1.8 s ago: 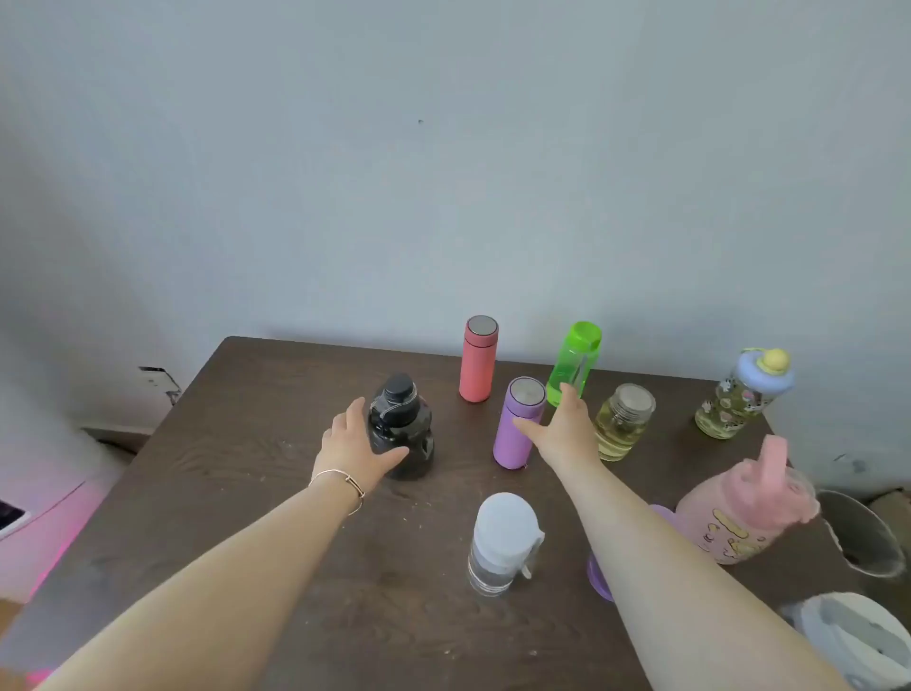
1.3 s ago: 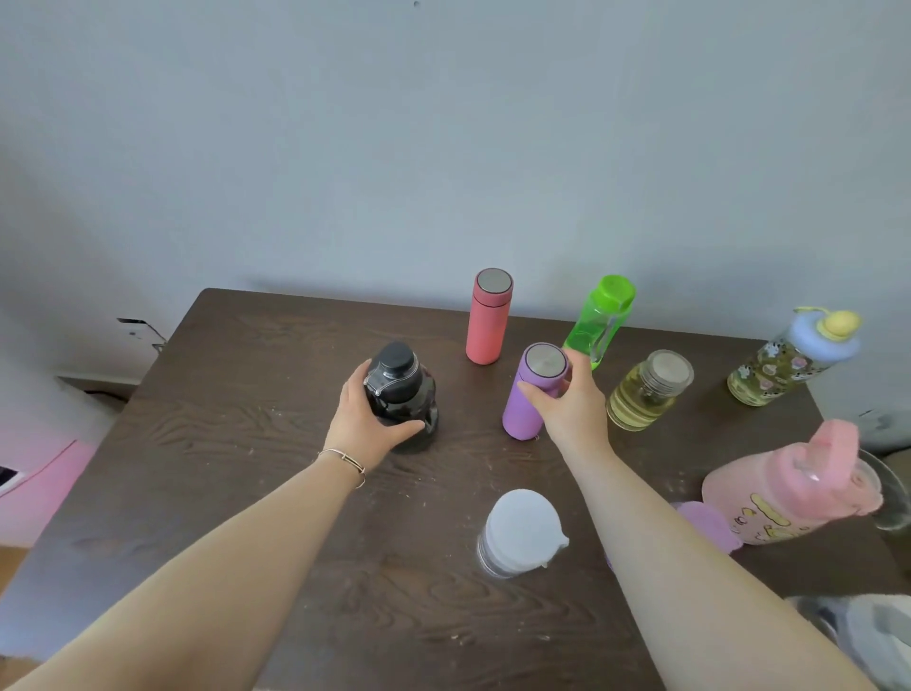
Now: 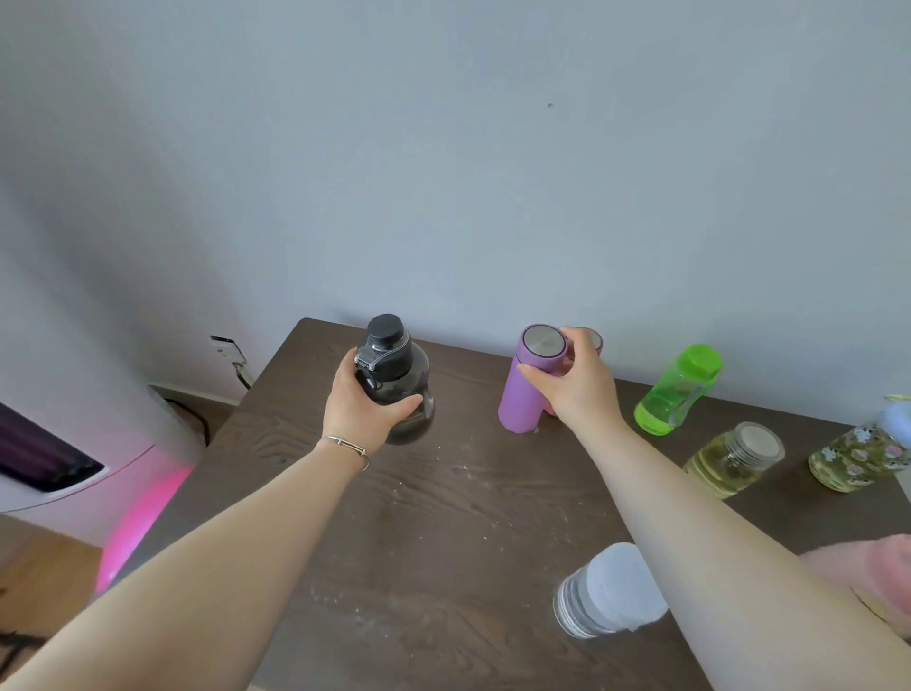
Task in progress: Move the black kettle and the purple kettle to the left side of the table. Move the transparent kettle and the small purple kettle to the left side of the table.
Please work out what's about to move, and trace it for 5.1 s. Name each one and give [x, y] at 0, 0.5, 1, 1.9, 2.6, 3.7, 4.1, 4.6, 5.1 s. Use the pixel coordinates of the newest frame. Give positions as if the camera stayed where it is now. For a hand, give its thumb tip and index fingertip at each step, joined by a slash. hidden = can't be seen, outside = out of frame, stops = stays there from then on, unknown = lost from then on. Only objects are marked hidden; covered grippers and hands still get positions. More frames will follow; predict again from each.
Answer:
black sports jug: [394, 379] [294, 337] [289, 309] [327, 304] stops
purple thermos with steel lid: [530, 379] [407, 348] [374, 315] [385, 314] stops
clear bottle with white cap and strap: [605, 594] [605, 594] [605, 594] [605, 594] [605, 594] [605, 594] [605, 594] [605, 594] [615, 610]
small translucent purple bottle: [750, 629] [750, 629] [750, 629] [750, 629] [750, 629] [750, 629] [750, 629] [750, 629] [774, 645]
left hand: [421, 400]/[382, 348] [312, 355]/[280, 305] [302, 324]/[276, 286] [336, 317]/[316, 285] [312, 337]/[284, 295] [404, 427]/[380, 356] [508, 527]/[479, 439] [618, 617]/[589, 504] [633, 654]/[598, 538]
right hand: [521, 369]/[552, 336] [397, 332]/[434, 311] [359, 302]/[393, 281] [369, 304]/[396, 284] [388, 351]/[410, 322] [468, 436]/[498, 393] [630, 532]/[679, 477] [784, 665]/[866, 619] [778, 648]/[863, 611]

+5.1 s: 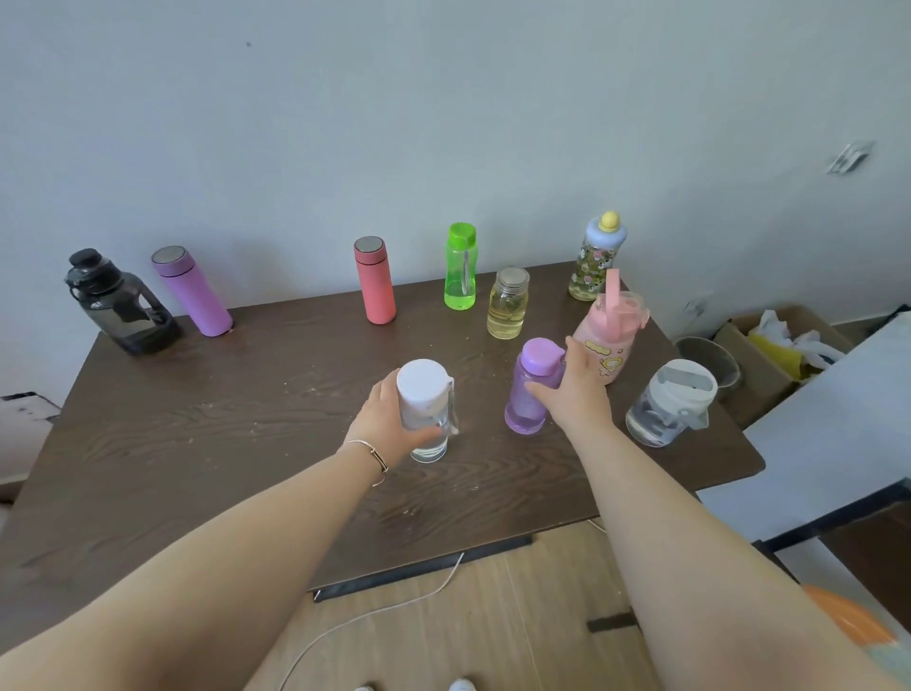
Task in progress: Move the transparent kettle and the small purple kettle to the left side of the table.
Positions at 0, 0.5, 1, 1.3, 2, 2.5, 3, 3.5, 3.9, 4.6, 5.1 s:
clear bottle with white cap and strap: [426, 410] [426, 407] [379, 397] [303, 386] [100, 362] [57, 343] [86, 341] [98, 341] [103, 348] stops
small translucent purple bottle: [532, 386] [532, 385] [492, 373] [417, 358] [209, 344] [148, 326] [159, 322] [176, 325] stops
left hand: [441, 428]/[403, 371] [440, 423]/[408, 382] [397, 410]/[359, 373] [326, 394]/[279, 361] [114, 368]/[70, 339] [67, 348]/[29, 322] [93, 340]/[60, 322] [102, 345]/[67, 321] [89, 372]/[52, 339] [109, 389]/[81, 343] [234, 382]/[200, 335]
right hand: [530, 384]/[569, 339] [519, 382]/[555, 343] [480, 369]/[509, 328] [402, 356]/[430, 308] [185, 342]/[211, 296] [124, 323]/[151, 281] [136, 321]/[157, 281] [149, 327]/[181, 291] [172, 346]/[198, 297] [203, 367]/[214, 317] [334, 368]/[355, 315]

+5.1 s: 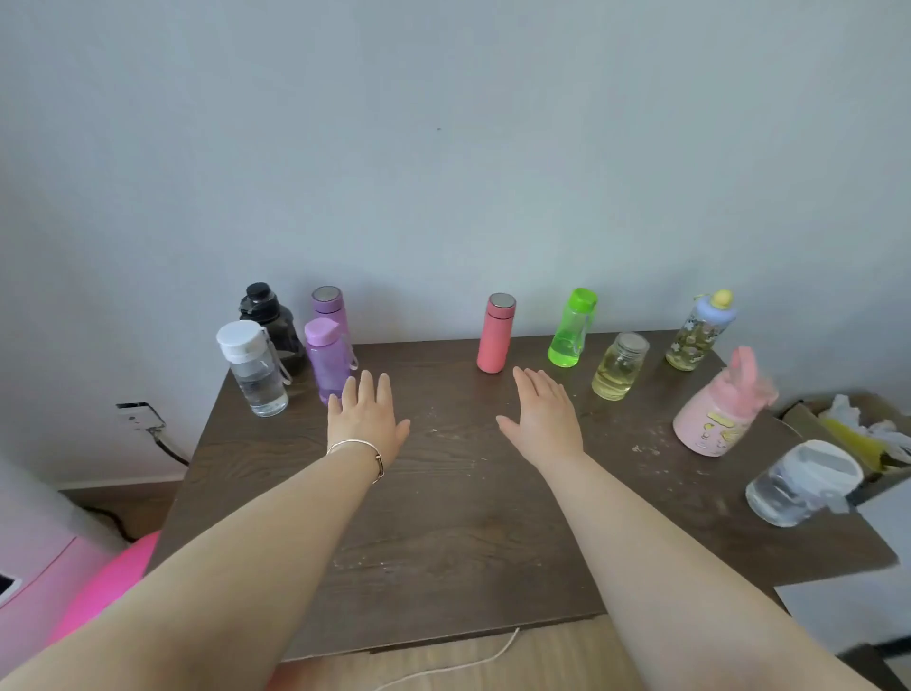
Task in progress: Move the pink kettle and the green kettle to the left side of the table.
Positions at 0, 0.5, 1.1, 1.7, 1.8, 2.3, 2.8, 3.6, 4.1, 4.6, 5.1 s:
coral pink thermos with steel lid: [495, 333] [495, 333] [495, 333] [496, 331] [496, 332] [495, 334] [487, 336] [433, 415] [336, 429] [262, 421] [251, 430]
bright green bottle: [572, 328] [572, 328] [572, 328] [570, 327] [569, 328] [569, 328] [565, 332] [532, 402] [443, 411] [349, 409] [323, 414]
left hand: [407, 418]/[379, 371] [510, 377]/[484, 330] [506, 348]/[484, 307] [507, 340]/[477, 313] [509, 334]/[483, 319] [511, 334]/[491, 325] [504, 338]/[482, 327] [465, 417]/[432, 406] [360, 434]/[324, 421] [262, 426]/[233, 410] [249, 431]/[222, 414]
right hand: [501, 415]/[521, 367] [597, 388]/[618, 343] [592, 345]/[613, 308] [572, 320]/[582, 287] [573, 319]/[580, 289] [571, 317]/[577, 290] [568, 322]/[574, 289] [538, 399]/[537, 354] [441, 409]/[440, 361] [334, 404]/[341, 358] [307, 411]/[314, 368]

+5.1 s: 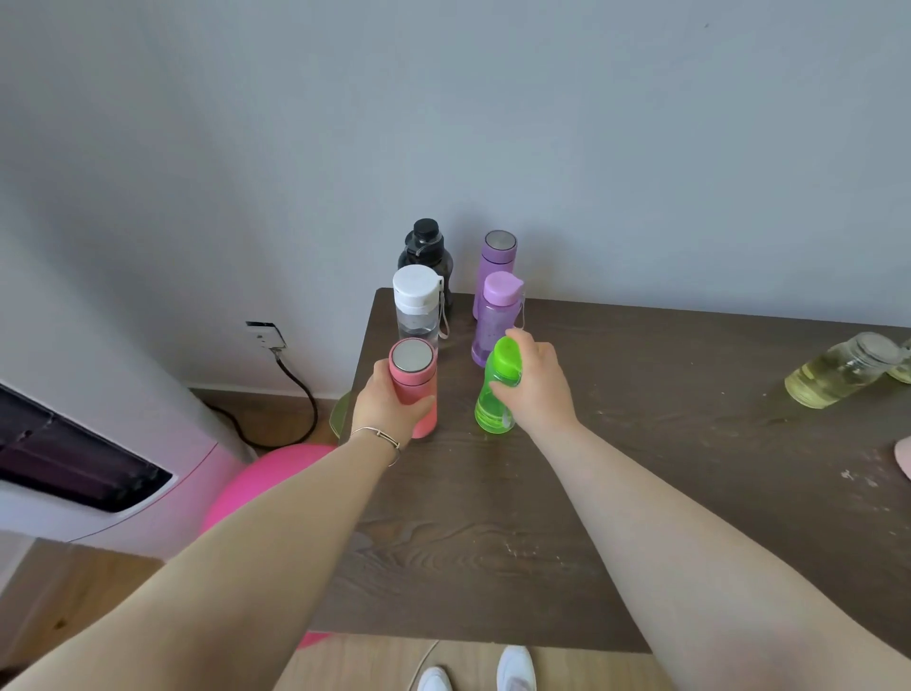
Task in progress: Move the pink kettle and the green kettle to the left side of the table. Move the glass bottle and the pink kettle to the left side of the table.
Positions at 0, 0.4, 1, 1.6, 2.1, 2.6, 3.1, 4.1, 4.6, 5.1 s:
glass bottle with metal lid: [841, 370] [841, 370] [841, 370] [841, 370] [841, 370] [841, 370] [841, 370] [858, 371] [854, 370] [856, 387]
pink cartoon jug with handle: [904, 456] [904, 456] [904, 456] [904, 456] [904, 456] [904, 456] [904, 456] outside outside outside
left hand: [431, 398]/[402, 374] [435, 400]/[405, 377] [442, 395]/[398, 348] [487, 411]/[469, 341] [654, 420]/[645, 347] [891, 473]/[885, 396] outside [876, 384]/[863, 333] [872, 385]/[862, 334] [880, 400]/[859, 345]
right hand: [496, 386]/[506, 337] [494, 389]/[505, 338] [497, 395]/[512, 330] [562, 421]/[580, 356] [766, 443]/[810, 384] outside outside outside outside outside

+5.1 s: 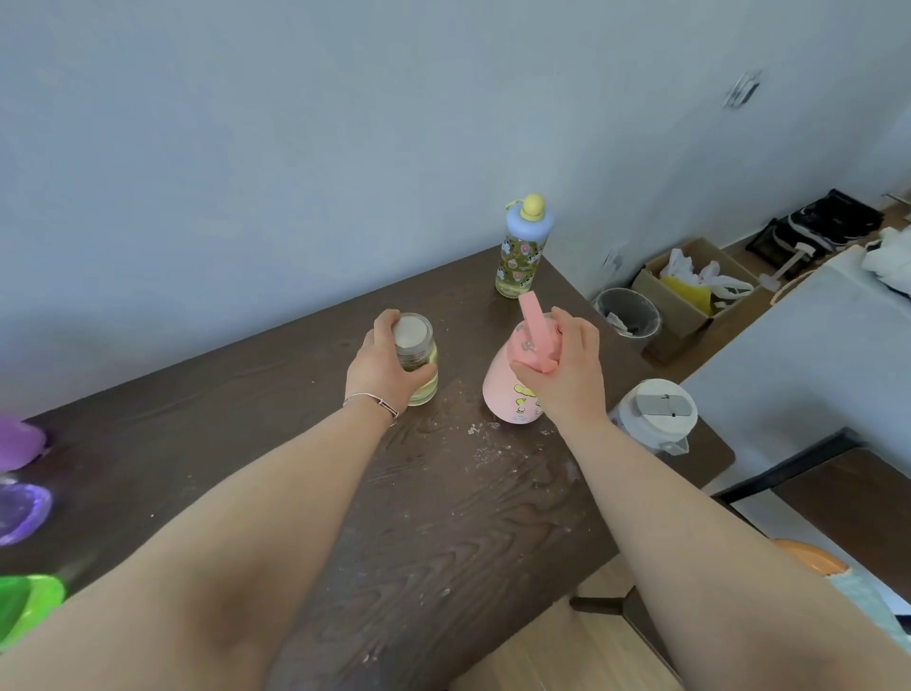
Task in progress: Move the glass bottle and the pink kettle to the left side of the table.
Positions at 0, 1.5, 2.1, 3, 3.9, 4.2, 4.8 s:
glass bottle with metal lid: [416, 359] outside outside outside outside stops
pink cartoon jug with handle: [522, 368] outside outside outside outside stops
left hand: [434, 365]/[397, 316] outside outside outside outside outside [266, 648]/[168, 565]
right hand: [515, 365]/[552, 314] outside/[18, 674] outside outside outside outside [401, 605]/[420, 507]

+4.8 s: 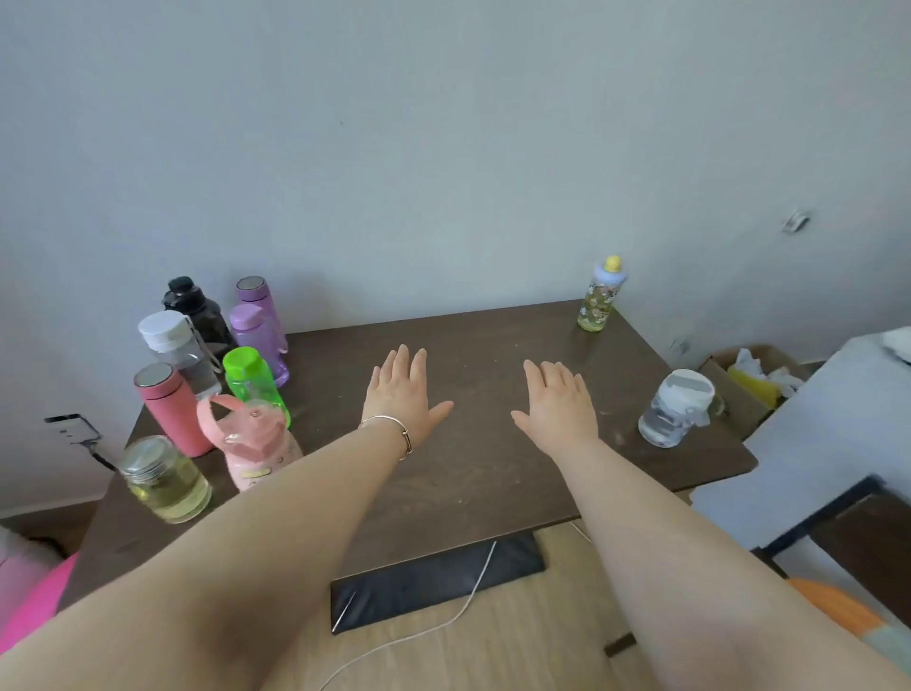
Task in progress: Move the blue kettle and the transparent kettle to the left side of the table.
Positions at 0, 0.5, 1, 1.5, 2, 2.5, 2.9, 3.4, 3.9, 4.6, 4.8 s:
floral bottle with blue and yellow cap: [601, 295] [601, 295] [601, 295] [601, 295] [603, 292] [602, 294] [602, 295] [612, 317] [597, 339] [469, 406] [414, 432]
wide clear jug with white and grey lid: [676, 407] [676, 407] [676, 407] [668, 412] [670, 415] [671, 414] [670, 414] [666, 415] [653, 399] [547, 433] [503, 451]
left hand: [449, 397]/[416, 347] [600, 375]/[571, 326] [618, 338]/[597, 298] [622, 303]/[596, 273] [622, 292]/[596, 263] [620, 294]/[602, 266] [622, 285]/[604, 265] [632, 307]/[616, 279] [626, 332]/[603, 298] [502, 404]/[463, 366] [442, 432]/[398, 392]
right hand: [514, 405]/[533, 357] [672, 403]/[702, 366] [663, 389]/[701, 365] [658, 382]/[693, 363] [664, 382]/[698, 366] [663, 379]/[697, 363] [663, 379]/[698, 363] [658, 381]/[696, 366] [645, 378]/[686, 348] [542, 425]/[570, 377] [491, 445]/[518, 394]

